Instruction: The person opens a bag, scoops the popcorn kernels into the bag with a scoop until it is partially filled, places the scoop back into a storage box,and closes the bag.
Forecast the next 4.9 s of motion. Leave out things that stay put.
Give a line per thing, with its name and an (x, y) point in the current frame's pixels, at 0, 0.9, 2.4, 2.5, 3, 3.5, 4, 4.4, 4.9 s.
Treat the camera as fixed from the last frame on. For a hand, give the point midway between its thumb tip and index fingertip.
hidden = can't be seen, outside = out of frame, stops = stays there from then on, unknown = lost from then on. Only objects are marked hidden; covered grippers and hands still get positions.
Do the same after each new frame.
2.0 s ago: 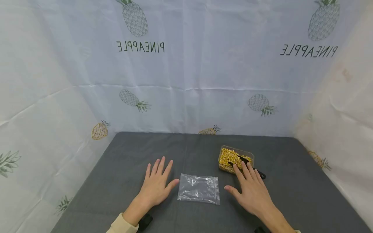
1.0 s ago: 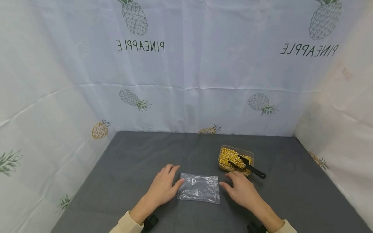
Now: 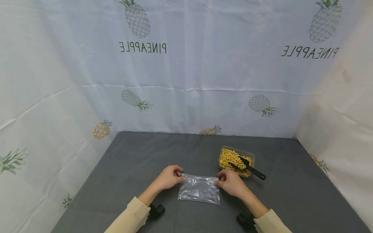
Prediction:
clear plastic zip bag: (199, 189) (199, 192) (205, 175) (206, 175) (215, 179) (216, 178) (215, 176) (213, 167) (213, 172)
left hand: (184, 178) (181, 179) (206, 173) (209, 175) (213, 174) (210, 179) (210, 172) (209, 175) (206, 173)
right hand: (216, 183) (215, 181) (212, 167) (212, 166) (211, 164) (212, 164) (209, 168) stops

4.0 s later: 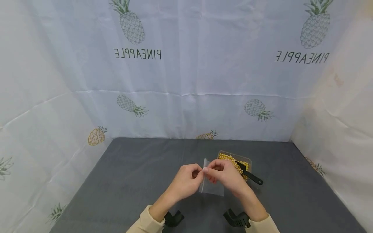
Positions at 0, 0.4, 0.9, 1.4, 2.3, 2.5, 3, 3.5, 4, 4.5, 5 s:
clear plastic zip bag: (210, 181) (209, 172) (209, 177) (208, 178) (204, 175) (203, 175) (200, 177) (198, 180) (200, 177) (203, 175) (203, 175)
left hand: (206, 177) (205, 180) (202, 179) (203, 180) (201, 176) (200, 175) (194, 175) (193, 176) (208, 174) (214, 174) (214, 173)
right hand: (205, 173) (205, 174) (205, 175) (205, 176) (208, 173) (210, 173) (215, 173) (216, 174) (216, 172) (212, 175) (211, 176)

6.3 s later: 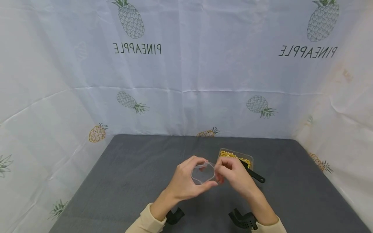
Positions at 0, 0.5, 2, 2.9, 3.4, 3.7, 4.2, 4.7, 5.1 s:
right hand: (216, 173) (216, 171) (243, 176) (248, 174) (248, 172) (248, 169) (249, 168) (253, 168) (257, 168)

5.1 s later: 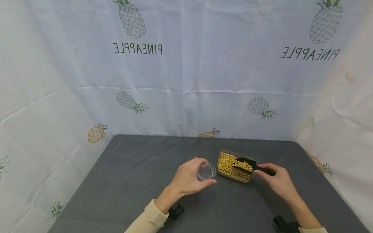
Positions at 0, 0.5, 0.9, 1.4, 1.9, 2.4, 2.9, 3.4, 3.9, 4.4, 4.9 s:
black plastic scoop: (252, 166) (250, 164) (248, 161) (240, 161) (231, 163) (227, 168) (225, 171) stops
right hand: (258, 171) (257, 167) (255, 165) (248, 164) (237, 166) (232, 170) (229, 174) (228, 176) (228, 177) stops

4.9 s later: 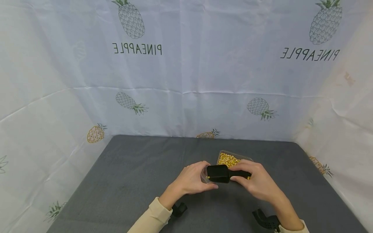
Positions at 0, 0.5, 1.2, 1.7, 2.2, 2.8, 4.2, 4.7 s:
clear plastic zip bag: (204, 177) (204, 175) (201, 173) (200, 171) (199, 171) (199, 171) (197, 168) (197, 168)
black plastic scoop: (226, 173) (230, 170) (247, 163) (253, 166) (253, 169) (245, 169) (246, 165) (251, 163)
left hand: (216, 180) (215, 177) (211, 168) (209, 163) stops
right hand: (230, 178) (236, 173) (253, 165) (259, 168) (258, 171) (248, 172) (251, 168) (257, 166)

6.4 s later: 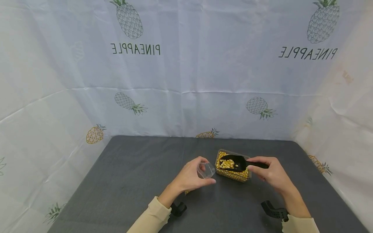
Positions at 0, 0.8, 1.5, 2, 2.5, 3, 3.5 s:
clear plastic zip bag: (204, 173) (205, 174) (207, 179) stops
black plastic scoop: (242, 164) (233, 168) (230, 172) (230, 175) (228, 176) (227, 176) (229, 173)
left hand: (212, 173) (214, 175) (218, 180) stops
right hand: (249, 166) (240, 170) (236, 173) (235, 175) (232, 178) (231, 179) (233, 177)

